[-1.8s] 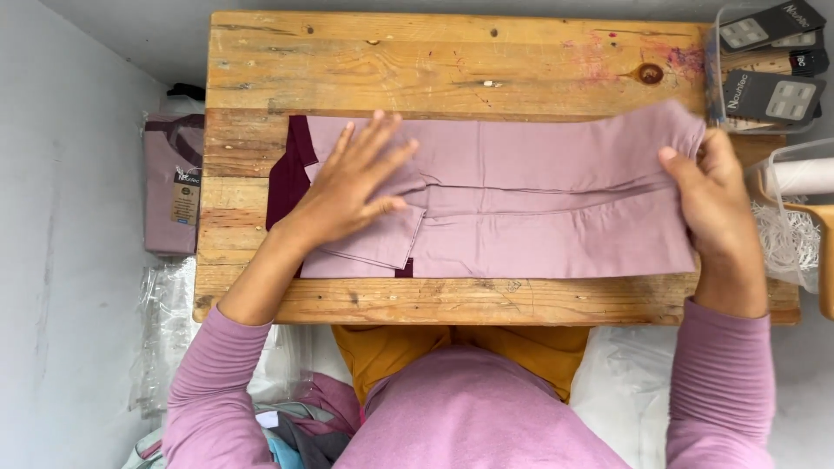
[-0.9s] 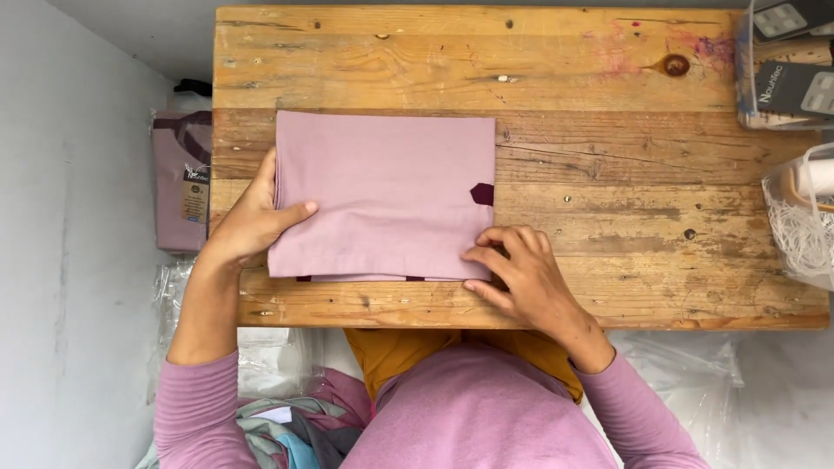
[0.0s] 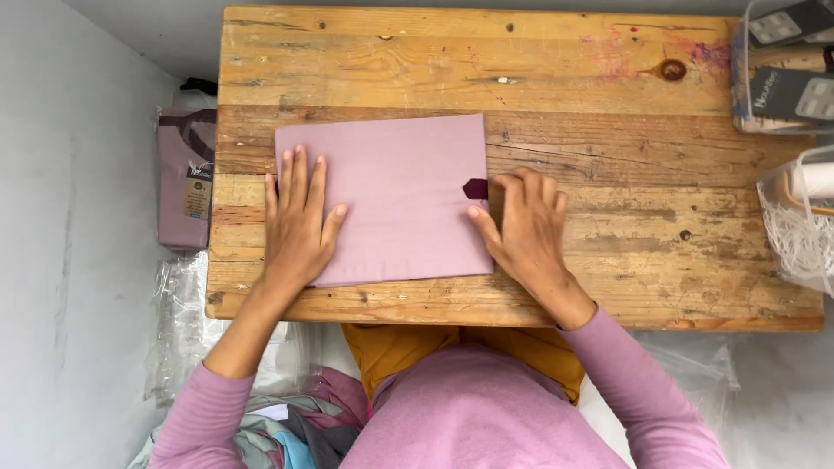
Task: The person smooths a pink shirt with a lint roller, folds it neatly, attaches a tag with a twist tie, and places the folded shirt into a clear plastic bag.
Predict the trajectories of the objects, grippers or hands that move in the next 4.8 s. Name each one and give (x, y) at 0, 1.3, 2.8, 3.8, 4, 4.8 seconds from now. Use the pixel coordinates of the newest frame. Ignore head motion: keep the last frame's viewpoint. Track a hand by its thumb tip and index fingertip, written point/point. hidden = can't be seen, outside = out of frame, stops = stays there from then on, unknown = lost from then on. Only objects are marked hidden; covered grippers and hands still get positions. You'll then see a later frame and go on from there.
pink shirt with maroon collar: (384, 199) (500, 237) (496, 242) stops
yellow lint roller: (816, 199) (816, 199) (816, 199) outside outside (685, 105)
left hand: (346, 207)/(324, 159) (425, 155)/(435, 149) (485, 209)/(482, 207) (501, 213)/(501, 206) (501, 222)/(492, 216) (499, 212)/(496, 208)
right hand: (470, 214)/(497, 181) (519, 271)/(513, 257) (499, 207)/(500, 211) outside outside (804, 209)/(807, 202)

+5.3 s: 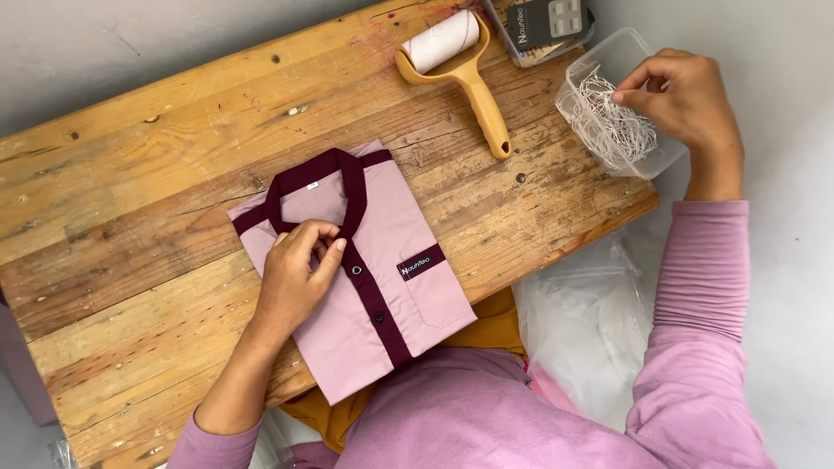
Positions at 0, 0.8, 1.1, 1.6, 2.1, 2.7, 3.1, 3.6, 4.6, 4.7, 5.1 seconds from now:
pink shirt with maroon collar: (353, 270) (337, 277) (337, 277) (337, 277) (353, 266) stops
white tag string: (615, 102) (329, 239) (321, 246) (328, 246) (361, 228) (344, 237) (341, 238) (336, 234) (335, 232) (344, 230) (358, 225)
left hand: (342, 244)/(338, 238) (329, 250)/(324, 235) (316, 245)/(312, 237) (313, 249)/(312, 243) (311, 238)/(326, 236) (327, 246)/(334, 233) (335, 243)/(335, 233) (307, 226)/(305, 224) (298, 238)/(292, 236) (301, 240)/(297, 237) (314, 240)/(314, 236)
right hand: (612, 99)/(620, 95) (336, 229)/(333, 233) (320, 249)/(322, 245) (334, 249)/(334, 247) (365, 230)/(361, 228) (342, 238)/(349, 240) (341, 235)/(343, 236) (353, 233)/(348, 229) (361, 231)/(361, 229) (381, 234)/(375, 220) (543, 32)/outside

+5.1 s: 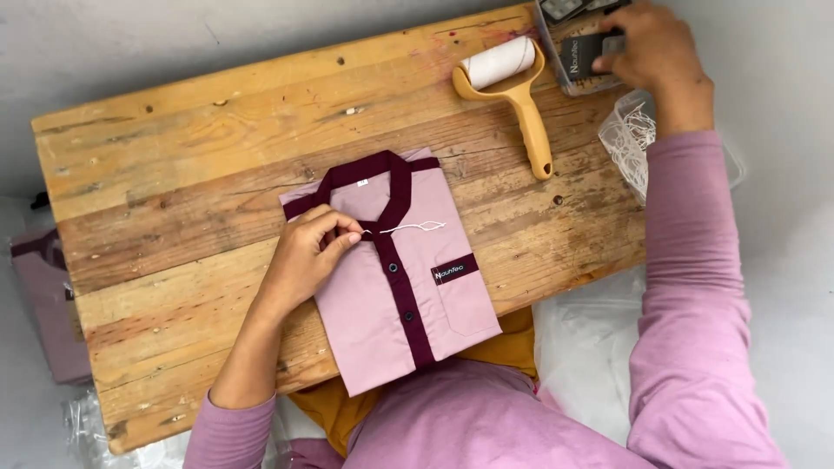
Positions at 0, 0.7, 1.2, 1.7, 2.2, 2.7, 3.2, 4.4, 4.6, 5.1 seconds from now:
white tag string: (401, 228) (379, 235) (334, 251) (332, 251) (359, 239) (355, 237) (364, 234) (367, 243) (367, 242) (360, 234)
brown and black hang tag: hidden (428, 184) (347, 221) (329, 220) (361, 295) (373, 295) (373, 295) (375, 294) (379, 296) (369, 273)
dark grey label card: (593, 53) (533, 20) (533, 20) (533, 20) (533, 20) hidden hidden hidden hidden hidden
left hand: (358, 236)/(359, 233) (339, 215)/(349, 207) (343, 226)/(334, 216) (336, 225)/(313, 228) (345, 265)/(343, 250) (353, 245)/(351, 237) (361, 230)/(360, 228) (348, 270)/(343, 258) (366, 285)/(356, 265) (358, 257)/(348, 242)
right hand: (594, 68)/(600, 30) (427, 222)/(451, 209) (351, 241)/(368, 237) (332, 245)/(349, 245) (365, 215)/(363, 209) (361, 238)/(365, 231) (367, 230)/(366, 222) (363, 237)/(363, 233) stops

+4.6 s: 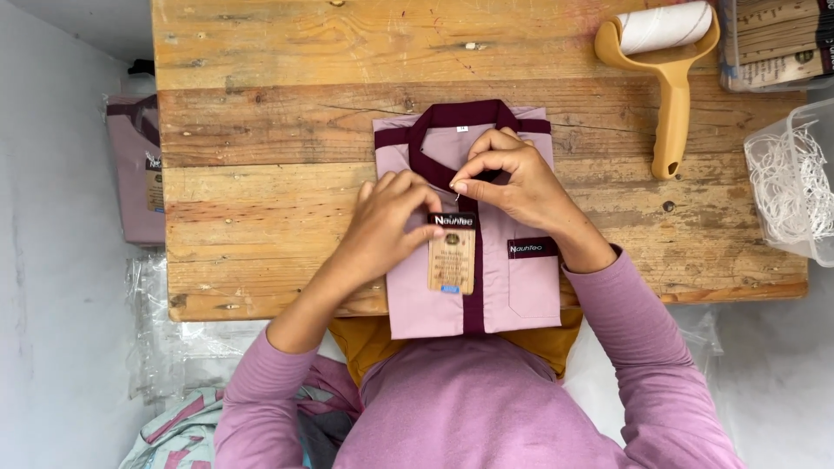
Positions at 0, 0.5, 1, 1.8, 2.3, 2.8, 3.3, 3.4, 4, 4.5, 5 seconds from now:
white tag string: (457, 194) (451, 184) (451, 184) (449, 184) (452, 184) (453, 177) (482, 190) (483, 190) (476, 187) (475, 185) (477, 171)
brown and black hang tag: (452, 253) (450, 227) (451, 228) (443, 231) (431, 226) (432, 221) (434, 218) (436, 219) (432, 220) (436, 215) (442, 214)
left hand: (441, 238)/(437, 215) (443, 207)/(437, 188) (445, 209)/(433, 190) (443, 199)/(440, 186) (446, 192)/(446, 180) (443, 177)/(441, 176) (437, 176)/(435, 177) (435, 175)/(434, 178) (431, 179)/(438, 173) (429, 170)/(425, 169) (478, 146)/(482, 130)
right hand: (455, 186)/(456, 183) (455, 189)/(455, 184) (454, 190)/(453, 186) (450, 193)/(452, 187) (453, 186)/(455, 187) (460, 180)/(452, 174) (483, 202)/(485, 178) (482, 202)/(486, 178) (493, 192)/(496, 186) (485, 181)/(487, 180) (490, 151)/(493, 150)

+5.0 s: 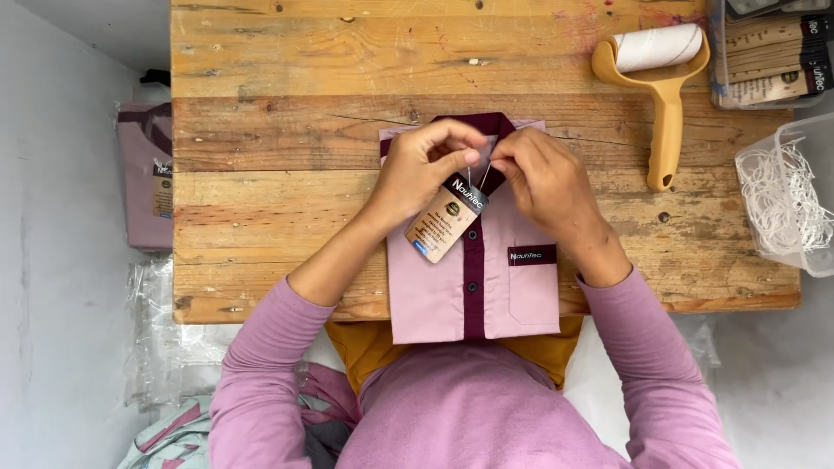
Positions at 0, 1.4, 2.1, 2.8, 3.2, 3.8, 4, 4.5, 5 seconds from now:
white tag string: (480, 179) (462, 151) (489, 159) (464, 183) (480, 163) (466, 165) stops
left hand: (481, 154)/(486, 139) (486, 161)/(457, 139) (479, 161)/(491, 181) (457, 181)/(457, 180) (469, 176)/(474, 181) (463, 171)/(463, 166) stops
right hand: (493, 160)/(495, 159) (504, 163)/(467, 156) (498, 165)/(503, 163) (465, 185)/(470, 185) (475, 175)/(485, 158) (467, 173)/(472, 166) (466, 170)/(470, 166) (470, 173)/(474, 173) (461, 184)/(468, 174)

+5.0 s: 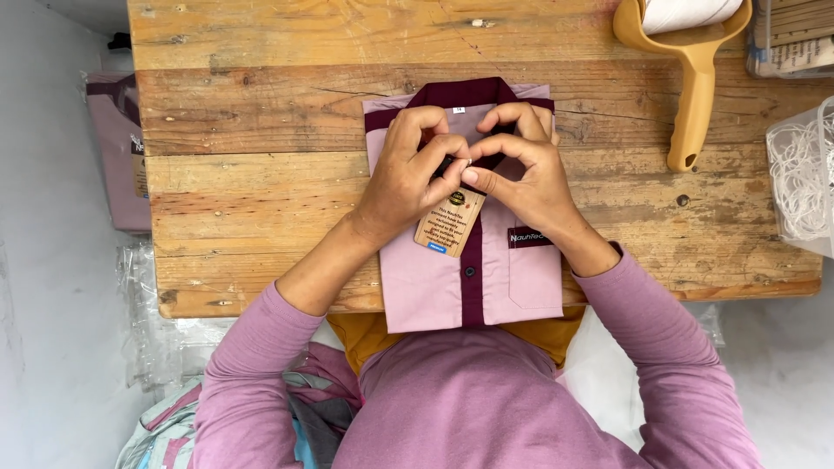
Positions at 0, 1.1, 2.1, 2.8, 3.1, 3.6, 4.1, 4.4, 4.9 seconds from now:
white tag string: (468, 163) (445, 201) stops
brown and black hang tag: (450, 216) (440, 234) (441, 254) stops
left hand: (469, 157)/(464, 152) (412, 127)/(419, 128) (453, 178)/(449, 175) (459, 173)/(451, 175) (461, 187)/(453, 172) (465, 186)/(462, 182) (462, 173)/(460, 173) (462, 173)/(459, 175) (433, 217)/(421, 137)
right hand: (461, 171)/(469, 159) (457, 246)/(447, 227) (475, 180)/(474, 181) (464, 177)/(465, 175) (463, 172)/(467, 170) (468, 162)/(468, 165) (467, 181)/(477, 170) (461, 180)/(473, 173) (490, 194)/(507, 127)

